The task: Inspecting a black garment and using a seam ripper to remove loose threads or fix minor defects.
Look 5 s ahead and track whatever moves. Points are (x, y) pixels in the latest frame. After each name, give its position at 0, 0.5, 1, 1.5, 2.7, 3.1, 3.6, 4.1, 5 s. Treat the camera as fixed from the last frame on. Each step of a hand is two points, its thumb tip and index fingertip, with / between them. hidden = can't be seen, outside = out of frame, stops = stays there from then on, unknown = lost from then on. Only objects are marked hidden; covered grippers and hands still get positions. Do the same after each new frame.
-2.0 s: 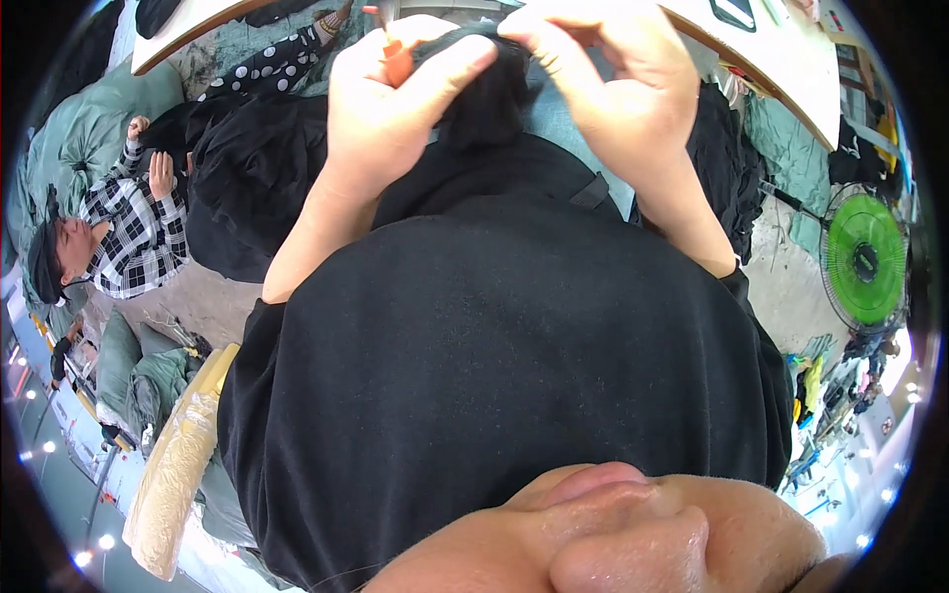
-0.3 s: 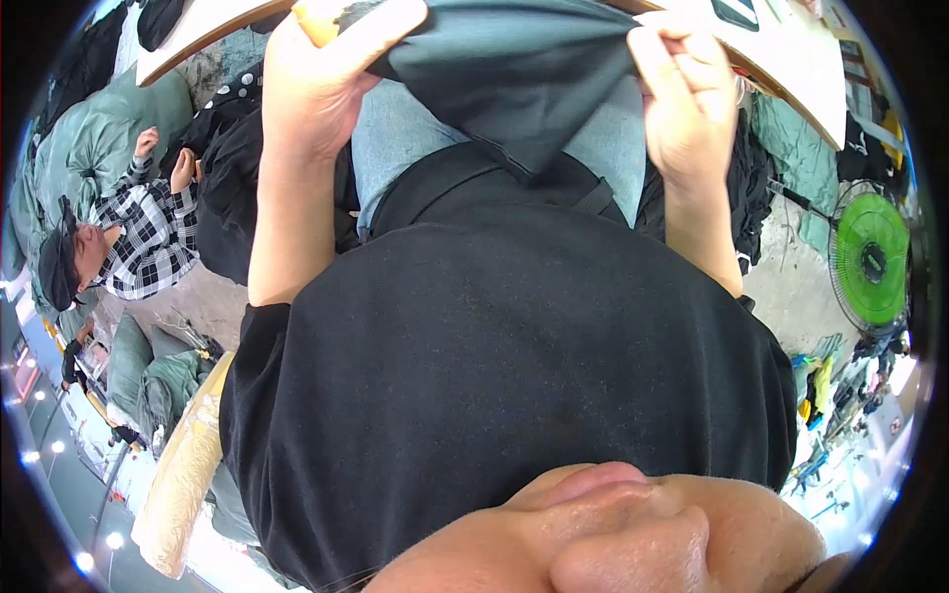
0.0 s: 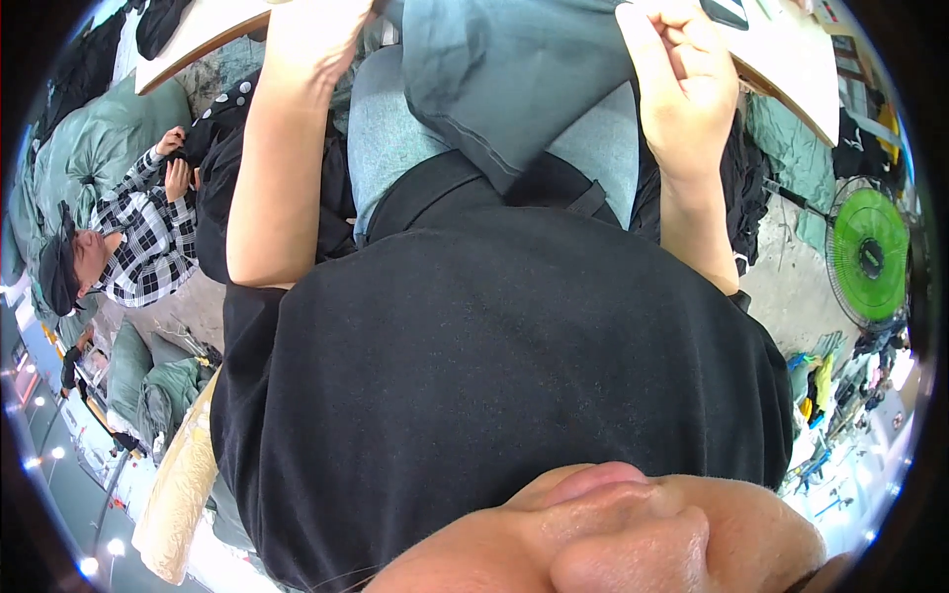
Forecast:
black garment: (512, 77) (492, 54) (480, 55) (485, 48) (467, 97) (440, 104) (419, 108) (420, 103) (434, 92)
orange-handled seam ripper: hidden hidden hidden (446, 94) (400, 94) (363, 99) (371, 139) (379, 176) (400, 153)
left hand: outside outside outside (477, 70)/(452, 35) (427, 86)/(452, 95) (386, 86)/(414, 92) (307, 149)/(299, 120) (375, 190)/(380, 175) (397, 171)/(397, 153)
right hand: (665, 33)/(667, 46) (570, 47)/(581, 51) (545, 57)/(561, 58) (510, 77)/(508, 71) (498, 160)/(501, 141) (459, 164)/(467, 157) (407, 175)/(418, 165) (414, 160)/(414, 150) (424, 137)/(433, 128)

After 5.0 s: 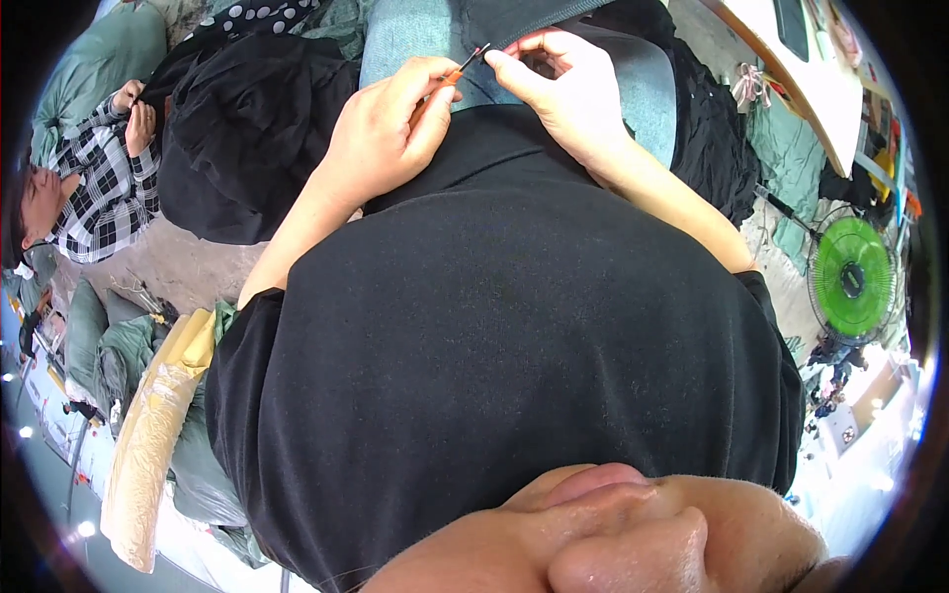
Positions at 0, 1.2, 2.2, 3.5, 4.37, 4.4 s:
orange-handled seam ripper: (455, 74) (469, 81) (477, 92) (500, 59) (479, 93) (479, 95)
left hand: (446, 94)/(452, 73) (465, 101)/(468, 81) (474, 111)/(472, 91) (494, 73)/(498, 60) (465, 104)/(477, 87) (468, 107)/(480, 89)
right hand: (490, 63)/(496, 57) (488, 84)/(500, 70) (490, 102)/(497, 85) (495, 112)/(506, 100) (494, 123)/(498, 111) (494, 124)/(495, 111)

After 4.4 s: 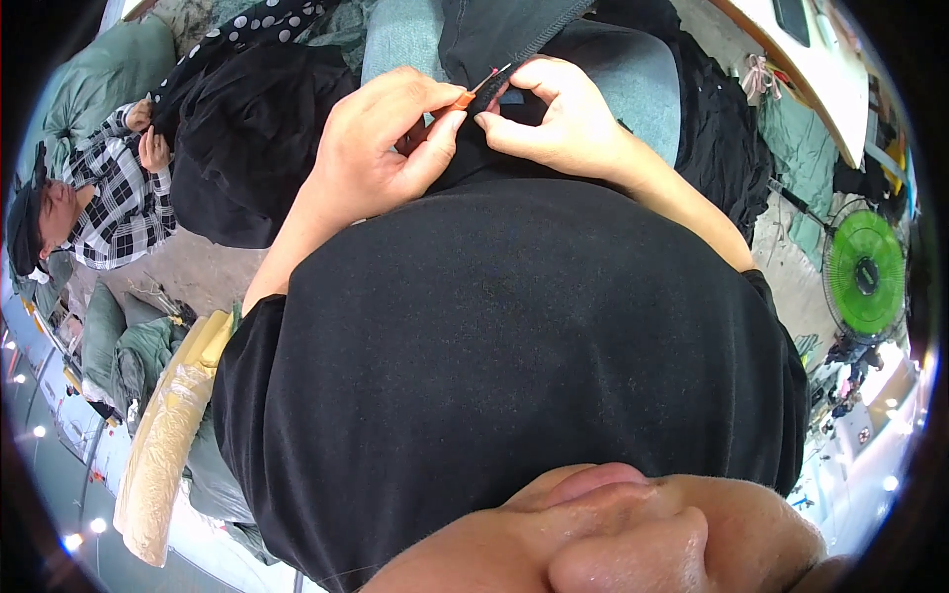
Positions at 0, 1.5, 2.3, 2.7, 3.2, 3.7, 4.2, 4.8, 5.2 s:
black garment: (497, 33) (551, 26) (565, 20) (562, 14) (568, 12) (544, 9) outside (601, 22) (618, 31)
orange-handled seam ripper: (464, 99) (537, 18) outside outside outside outside (529, 38) (563, 42) hidden
left hand: (454, 112)/(464, 93) (527, 45)/(536, 24) outside outside outside outside (523, 59)/(528, 24) (548, 56)/(559, 34) outside
right hand: (485, 126)/(486, 114) (473, 133)/(489, 116) (460, 135)/(470, 119) (459, 136)/(469, 123) (458, 130)/(472, 120) (466, 143)/(475, 128) (560, 97)/(595, 53) (658, 50)/(643, 34) (759, 38)/(731, 15)

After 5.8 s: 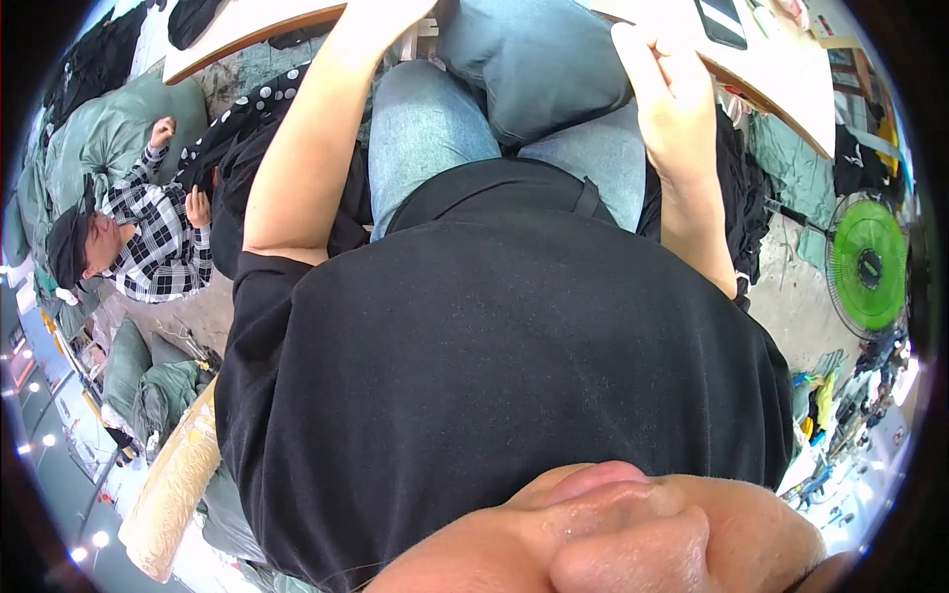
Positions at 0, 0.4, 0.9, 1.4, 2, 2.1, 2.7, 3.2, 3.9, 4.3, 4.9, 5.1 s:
black garment: (541, 62) (518, 57) (504, 63) (501, 70) (469, 64) (469, 64) (463, 54) (472, 50) (515, 124) (494, 71) (356, 141) (311, 185)
orange-handled seam ripper: hidden hidden hidden hidden (507, 98) (508, 97) (509, 82) (499, 71) (470, 62) (451, 56) (159, 205) (122, 364)
left hand: outside outside outside (443, 14)/(448, 2) (495, 120)/(499, 99) (499, 118)/(504, 97) (511, 105)/(501, 94) (506, 89)/(499, 77) (526, 42)/(511, 39) (524, 154)/(473, 56) (243, 210)/(227, 196) (171, 358)/(159, 329)
right hand: (623, 43)/(616, 46) (598, 64)/(597, 67) (575, 78)/(580, 73) (542, 100)/(547, 97) (516, 100)/(512, 96) (515, 100)/(511, 95) (511, 102)/(507, 92) (498, 97)/(494, 84) (487, 96)/(493, 91) (512, 91)/(513, 87) (523, 101)/(518, 76) (492, 125)/(485, 68)

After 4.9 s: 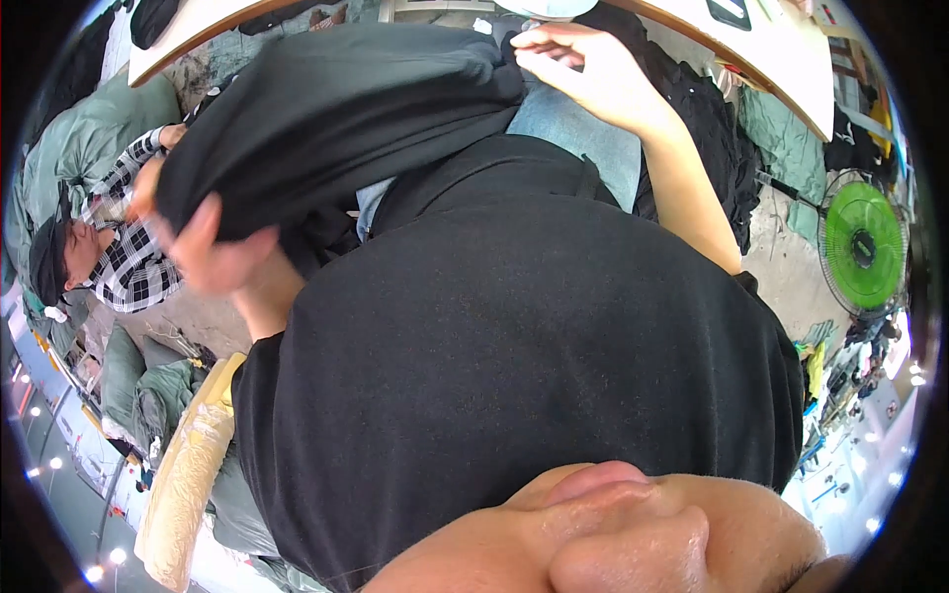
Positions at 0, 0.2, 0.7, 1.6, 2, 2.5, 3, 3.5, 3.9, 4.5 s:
black garment: (348, 119) (302, 169) (386, 134) (431, 108) (284, 138) (197, 302) (266, 175) stops
orange-handled seam ripper: (136, 208) (116, 386) (158, 259) (327, 57) (283, 105) (246, 156) (230, 182) (238, 134) (283, 120) (568, 118)
black garment: hidden hidden hidden hidden hidden hidden (679, 165) (664, 174) (674, 185) (761, 216)
left hand: (228, 202)/(210, 189) (166, 371)/(149, 342) (222, 159)/(256, 148) (375, 41)/(375, 52) (138, 151)/(151, 118) (72, 317)/(66, 294) (225, 174)/(224, 161) (247, 130)/(251, 114) (292, 112)/(299, 91) (599, 129)/(650, 86)
right hand: (527, 72)/(521, 47) (488, 96)/(480, 38) (478, 146)/(468, 134) (524, 101)/(506, 58) (486, 125)/(464, 75) (549, 101)/(531, 70) (688, 154)/(701, 149) (622, 184)/(628, 206) (696, 195)/(677, 199) (847, 351)/(868, 346)

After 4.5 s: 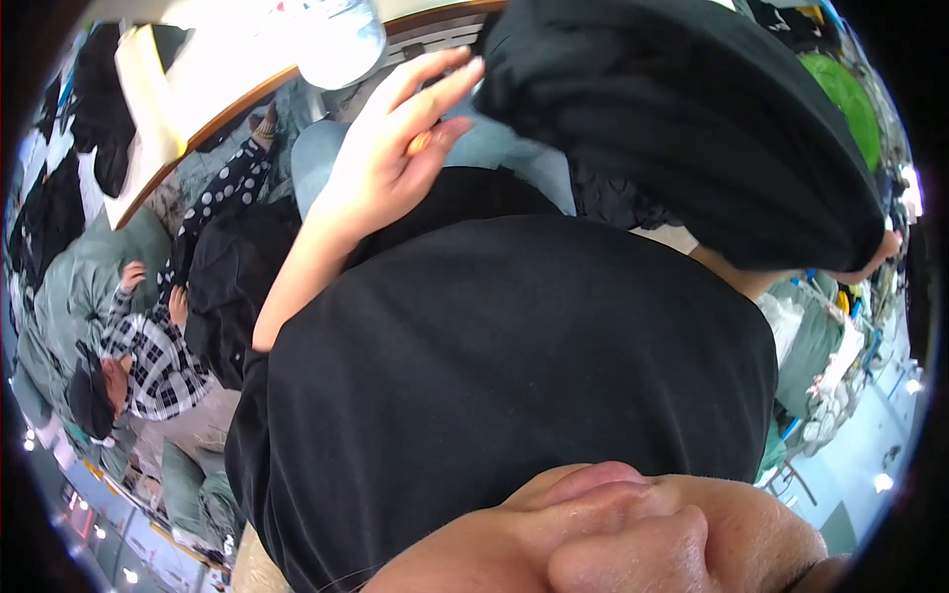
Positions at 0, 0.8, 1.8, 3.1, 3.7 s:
orange-handled seam ripper: (420, 142) (319, 218) (378, 171) hidden (295, 242)
black garment: (682, 126) (407, 166) (434, 164) (434, 179) (399, 172)
left hand: (458, 134)/(473, 72) (335, 215)/(340, 209) (393, 188)/(393, 180) (389, 187)/(385, 146) (349, 196)/(329, 152)
right hand: (843, 211)/(864, 192) (481, 128)/(469, 105) (478, 123)/(470, 103) (488, 80)/(406, 114) (417, 145)/(415, 137)

